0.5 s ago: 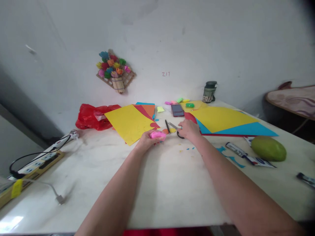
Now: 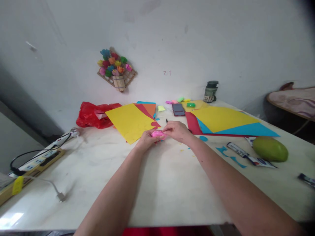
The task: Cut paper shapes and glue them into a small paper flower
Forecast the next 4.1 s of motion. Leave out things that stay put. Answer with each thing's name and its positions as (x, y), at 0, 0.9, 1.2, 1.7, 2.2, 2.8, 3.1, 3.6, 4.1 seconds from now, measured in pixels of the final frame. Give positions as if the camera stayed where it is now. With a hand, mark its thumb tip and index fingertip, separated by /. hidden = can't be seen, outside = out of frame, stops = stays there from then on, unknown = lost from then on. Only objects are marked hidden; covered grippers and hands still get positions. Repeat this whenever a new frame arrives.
pink clay packet: (158, 134) (159, 133) (158, 131) stops
left hand: (164, 137)/(163, 135) (161, 133)/(162, 130) (160, 130)/(162, 126) (162, 131)/(161, 124) (161, 130)/(160, 123) (161, 128)/(160, 123) (161, 128)/(160, 123) (161, 128)/(161, 124) (160, 128)/(162, 127)
right hand: (165, 131)/(163, 132) (165, 129)/(160, 130) (164, 129)/(162, 127) stops

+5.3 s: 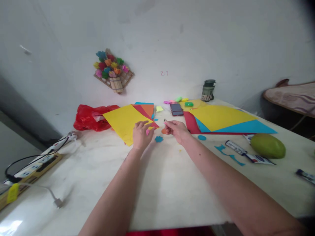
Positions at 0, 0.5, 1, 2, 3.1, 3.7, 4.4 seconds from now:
pink clay packet: (149, 130) (143, 133) stops
left hand: (155, 129)/(155, 126) (156, 125)/(162, 130) (158, 128)/(161, 130) (159, 128)/(160, 133) (153, 124)/(157, 134) stops
right hand: (165, 122)/(166, 125) (161, 128)/(161, 129) (160, 128)/(156, 129) (159, 127)/(156, 130) (157, 129)/(153, 127) (157, 129)/(155, 129) (157, 129)/(156, 129)

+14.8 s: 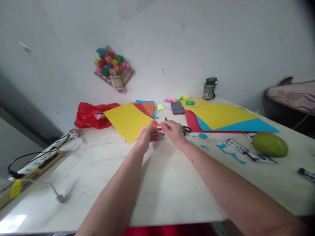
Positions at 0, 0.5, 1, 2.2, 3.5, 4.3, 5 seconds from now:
blue paper circle: (161, 137) (161, 137) (161, 133) (159, 131) stops
left hand: (153, 122)/(161, 131) (161, 135)/(156, 136) (162, 133)/(157, 134) (160, 130)/(157, 132) (158, 128)/(160, 130) (162, 128)/(159, 130) (159, 127)/(158, 130)
right hand: (161, 124)/(159, 125) (162, 129)/(160, 128) (163, 125)/(163, 126) (161, 131)/(161, 125) (159, 129)/(161, 131) (160, 129)/(162, 131) (162, 127)/(161, 130)

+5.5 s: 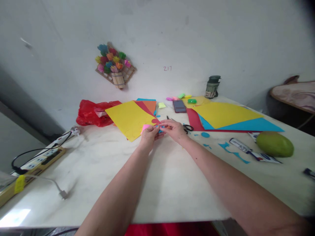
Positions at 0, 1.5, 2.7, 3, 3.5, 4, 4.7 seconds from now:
right hand: (161, 128)/(159, 126) (163, 127)/(161, 126) (163, 129)/(160, 124) (169, 124)/(165, 120) (171, 127)/(165, 124) (166, 130)/(162, 127) (162, 131)/(161, 130)

